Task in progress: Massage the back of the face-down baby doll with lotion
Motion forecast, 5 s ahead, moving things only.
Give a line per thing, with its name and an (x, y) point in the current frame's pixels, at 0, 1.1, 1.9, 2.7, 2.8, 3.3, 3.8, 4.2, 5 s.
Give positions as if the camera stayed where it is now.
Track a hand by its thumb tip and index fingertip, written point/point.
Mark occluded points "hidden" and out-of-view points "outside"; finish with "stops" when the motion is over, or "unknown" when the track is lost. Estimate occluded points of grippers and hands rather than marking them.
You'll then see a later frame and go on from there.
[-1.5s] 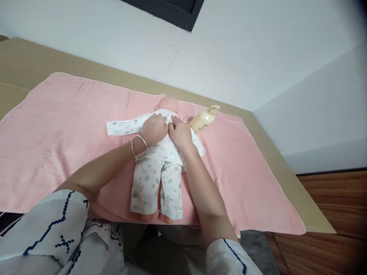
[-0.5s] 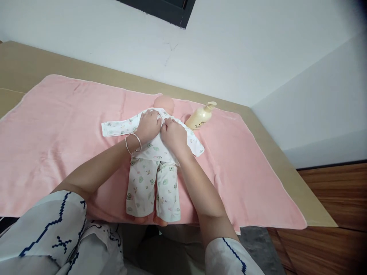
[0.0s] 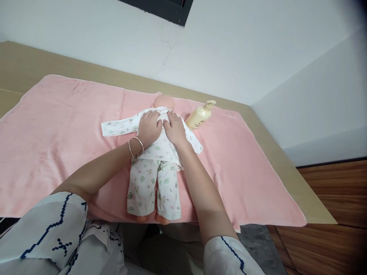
left hand: (159, 120)/(161, 116) (163, 124)/(165, 123) (158, 123)/(161, 122) (157, 118)/(159, 114) (156, 118)/(159, 114) (155, 117)/(158, 115) (156, 119)/(159, 114) (181, 131)/(181, 119) (201, 83)/(206, 93)
right hand: (165, 120)/(166, 111) (168, 120)/(168, 113) (165, 123)/(164, 116) (165, 120)/(166, 109) (167, 119)/(166, 108) (166, 121)/(163, 111) (164, 122)/(160, 115) (207, 108)/(209, 90) (204, 116)/(208, 97)

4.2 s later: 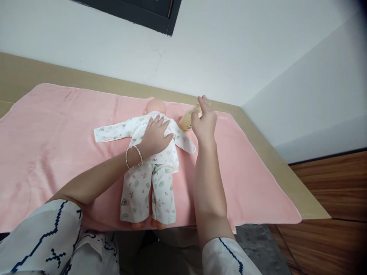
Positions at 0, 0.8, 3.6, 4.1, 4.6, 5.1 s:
left hand: (172, 135)/(171, 123) (188, 88)/(195, 97) unknown
right hand: (195, 111)/(196, 94) (194, 119)/(196, 101) unknown

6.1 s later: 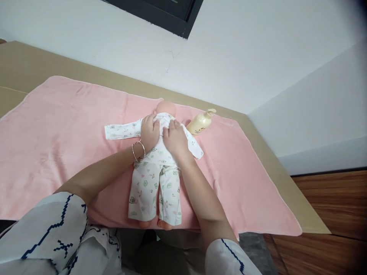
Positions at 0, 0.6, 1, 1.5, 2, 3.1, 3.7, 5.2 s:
left hand: (156, 119)/(158, 116) (158, 122)/(161, 118) (158, 123)/(162, 119) (161, 129)/(161, 120) (162, 124)/(162, 118) (164, 123)/(163, 119) (165, 125)/(164, 124) (160, 125)/(161, 119)
right hand: (164, 127)/(167, 118) (162, 129)/(156, 122) (164, 130)/(158, 124) (168, 123)/(168, 121) (167, 127)/(165, 125) (170, 124)/(166, 123) (172, 122)/(167, 121) (174, 123)/(174, 115)

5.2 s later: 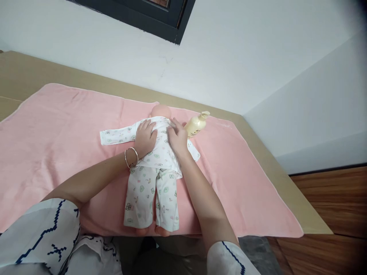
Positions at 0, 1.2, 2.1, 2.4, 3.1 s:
left hand: (155, 130)/(157, 124) (155, 131)/(156, 123) (190, 98)/(199, 104) (188, 97)/(197, 103) (158, 112)/(167, 116)
right hand: (169, 127)/(169, 119) (166, 128)/(163, 118) (203, 121)/(203, 107) (200, 122)/(201, 108) (190, 123)/(194, 113)

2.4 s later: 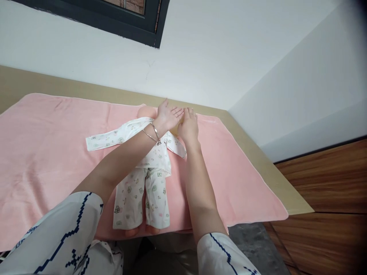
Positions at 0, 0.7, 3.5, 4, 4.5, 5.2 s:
left hand: (169, 98)/(179, 103) (138, 115)/(150, 117) (124, 110)/(136, 96) (136, 122)/(141, 123) (138, 124)/(143, 123) (142, 131)/(145, 126)
right hand: (183, 121)/(183, 108) (174, 123)/(178, 113) (114, 170)/(123, 127) (142, 135)/(135, 128) (142, 136)/(139, 128) (152, 129)/(153, 125)

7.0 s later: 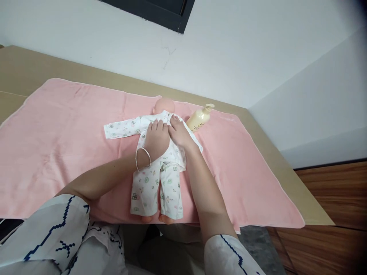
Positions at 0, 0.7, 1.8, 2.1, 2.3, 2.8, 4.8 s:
left hand: (165, 132)/(167, 125) (160, 123)/(162, 117) (159, 122)/(160, 112) (164, 129)/(163, 120) (162, 126)/(160, 117) (164, 130)/(163, 121) (163, 127)/(163, 122)
right hand: (168, 125)/(165, 119) (166, 123)/(165, 119) (165, 129)/(166, 120) (170, 122)/(171, 116) (167, 125)/(169, 120) (170, 123)/(169, 118) (169, 125)/(164, 123)

